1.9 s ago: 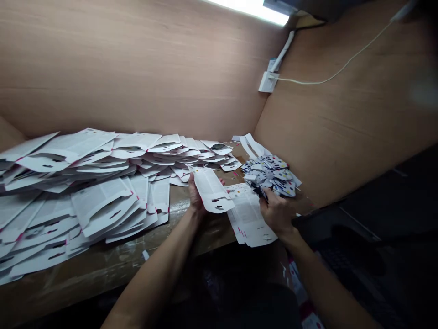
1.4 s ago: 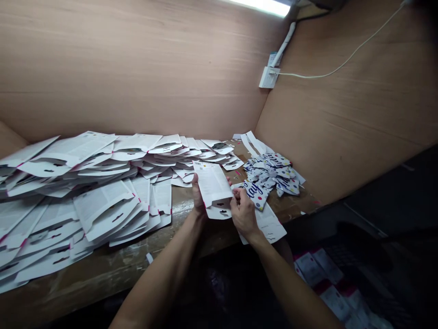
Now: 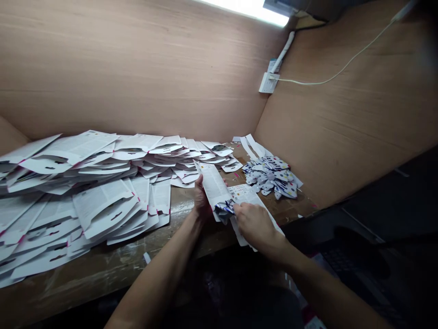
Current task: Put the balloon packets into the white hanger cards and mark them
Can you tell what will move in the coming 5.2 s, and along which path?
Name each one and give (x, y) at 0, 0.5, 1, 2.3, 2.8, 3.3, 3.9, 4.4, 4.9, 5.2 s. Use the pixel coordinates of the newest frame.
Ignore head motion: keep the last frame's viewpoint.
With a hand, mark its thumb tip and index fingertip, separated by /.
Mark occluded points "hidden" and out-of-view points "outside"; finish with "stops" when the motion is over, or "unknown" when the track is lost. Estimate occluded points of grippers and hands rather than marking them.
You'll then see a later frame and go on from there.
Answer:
white hanger card: (252, 200) (252, 200) (252, 200) (256, 216) (269, 194) (230, 194) (222, 191) (221, 190) (218, 187) (215, 186)
left hand: (202, 175)/(221, 176) (201, 174)/(220, 176) (202, 176)/(219, 176) (243, 200)/(242, 197) (240, 194)/(237, 196) (219, 179)/(226, 176) (207, 176)/(233, 179) (205, 174)/(228, 177) (205, 173)/(226, 175) (201, 173)/(221, 174)
right hand: (241, 216)/(233, 213) (228, 214)/(222, 202) (222, 214)/(220, 203) (267, 226)/(276, 218) (285, 207)/(279, 209) (242, 201)/(241, 201) (237, 202)/(234, 207) (251, 181)/(251, 186) (232, 202)/(231, 190) (234, 194)/(225, 188)

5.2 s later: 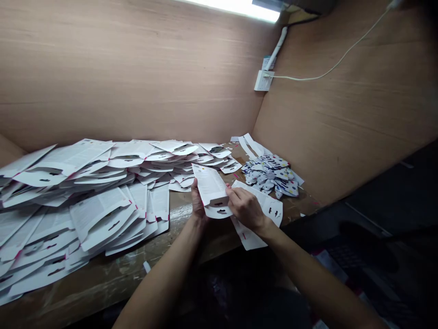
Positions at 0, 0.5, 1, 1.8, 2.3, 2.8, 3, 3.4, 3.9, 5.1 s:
white hanger card: (212, 190) (212, 190) (218, 188) (221, 194) (214, 191) (211, 192) (210, 186) (211, 189) (214, 189) hidden
polka-dot balloon packet: hidden hidden hidden hidden (248, 222) (239, 215) (236, 212) (220, 209) hidden hidden
white hanger card: (266, 204) (266, 204) (266, 204) (266, 204) (266, 204) (266, 204) (266, 204) (266, 204) (266, 204) (227, 188)
left hand: (198, 177)/(218, 177) (197, 177)/(215, 179) (209, 180)/(224, 181) (209, 178)/(224, 180) (199, 179)/(223, 179) (193, 177)/(214, 176) (199, 178)/(216, 178) (199, 178)/(219, 179) (203, 182)/(224, 183) (223, 187)/(228, 187)
right hand: (233, 197)/(224, 190) (225, 197)/(224, 198) (220, 220)/(215, 201) unknown

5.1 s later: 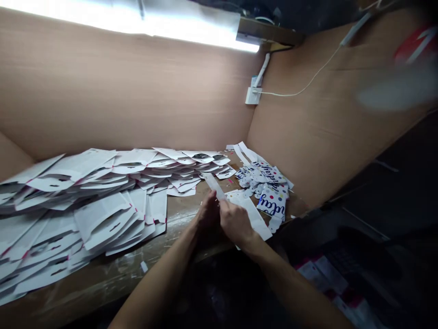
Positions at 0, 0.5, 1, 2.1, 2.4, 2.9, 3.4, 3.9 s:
white hanger card: (216, 187) (212, 198) (215, 196) (219, 193) (212, 192) (204, 192) hidden hidden
polka-dot balloon packet: (272, 201) (272, 201) (272, 201) (229, 223) (215, 218) hidden hidden hidden
white hanger card: (253, 216) (253, 216) (253, 216) (253, 216) (253, 216) (253, 216) (253, 216) (239, 218)
left hand: (216, 190)/(221, 190) (199, 183)/(223, 186) (198, 184)/(222, 184) (203, 184)/(221, 187) (202, 185)/(223, 189) (203, 187)/(224, 190) (201, 183)/(212, 186) (208, 183)/(214, 186)
right hand: (224, 205)/(221, 207) (231, 216)/(232, 202) (227, 206)/(227, 205) (239, 234)/(223, 219) (222, 222)/(209, 211) (201, 231)/(211, 222) (211, 180)/(210, 167) (250, 248)/(238, 233)

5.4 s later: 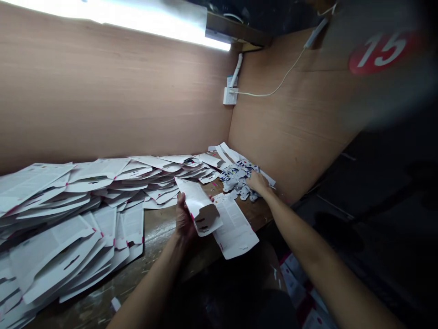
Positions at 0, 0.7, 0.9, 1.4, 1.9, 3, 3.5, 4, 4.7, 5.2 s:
white hanger card: (199, 206) (195, 203) (190, 202) (186, 204) (168, 155) hidden hidden hidden hidden hidden
polka-dot balloon packet: hidden (206, 241) (197, 239) (196, 220) hidden hidden hidden hidden hidden hidden
white hanger card: (235, 228) (235, 228) (235, 228) (235, 228) (235, 228) (199, 218) (194, 212) (194, 210) (185, 208) (179, 198)
left hand: (185, 193)/(203, 191) (184, 194)/(207, 195) (179, 195)/(206, 195) (176, 197)/(200, 193) (181, 195)/(197, 192) (184, 198)/(214, 200) (181, 195)/(209, 195) (177, 193)/(204, 194) (176, 195)/(203, 194) (180, 197)/(206, 193)
right hand: (248, 177)/(253, 172) (217, 241)/(201, 237) (211, 244)/(195, 236) (192, 240)/(191, 217) (173, 171)/(178, 176) (218, 234)/(219, 221) (215, 221)/(213, 229) (232, 167)/(240, 163) (216, 242)/(199, 234) (202, 219)/(201, 218)

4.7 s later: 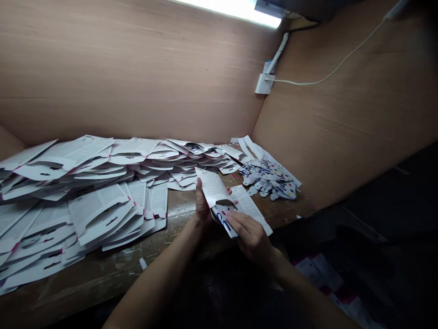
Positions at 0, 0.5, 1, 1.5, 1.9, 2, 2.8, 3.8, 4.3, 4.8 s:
white hanger card: (215, 190) (216, 180) hidden hidden hidden hidden hidden hidden hidden hidden
white hanger card: (252, 209) (252, 209) (252, 209) (238, 214) (250, 230) (257, 227) (224, 195) (220, 189) (219, 186) (224, 190)
left hand: (200, 179)/(224, 182) (203, 181)/(228, 181) (200, 178)/(215, 180) (224, 188)/(218, 185) (240, 212)/(239, 209) (239, 206)/(236, 201) (204, 182)/(230, 181) (204, 180)/(226, 183) (210, 182)/(227, 184) (211, 180)/(224, 181)
right hand: (235, 229)/(220, 218) (224, 206)/(221, 204) (217, 188)/(220, 174) (257, 226)/(260, 225) (259, 233)/(270, 224) (268, 230)/(276, 224) (238, 205)/(239, 199) (226, 211)/(224, 194) (227, 209)/(223, 199) (260, 171)/(262, 174)

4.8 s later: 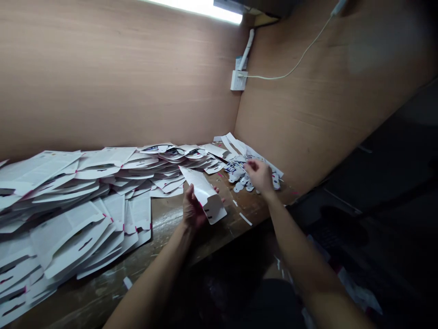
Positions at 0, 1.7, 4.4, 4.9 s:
white hanger card: (203, 194) (190, 215) hidden hidden
left hand: (192, 185)/(207, 183) (186, 203)/(218, 203) outside unknown
right hand: (241, 168)/(243, 171) (216, 255)/(195, 249) unknown

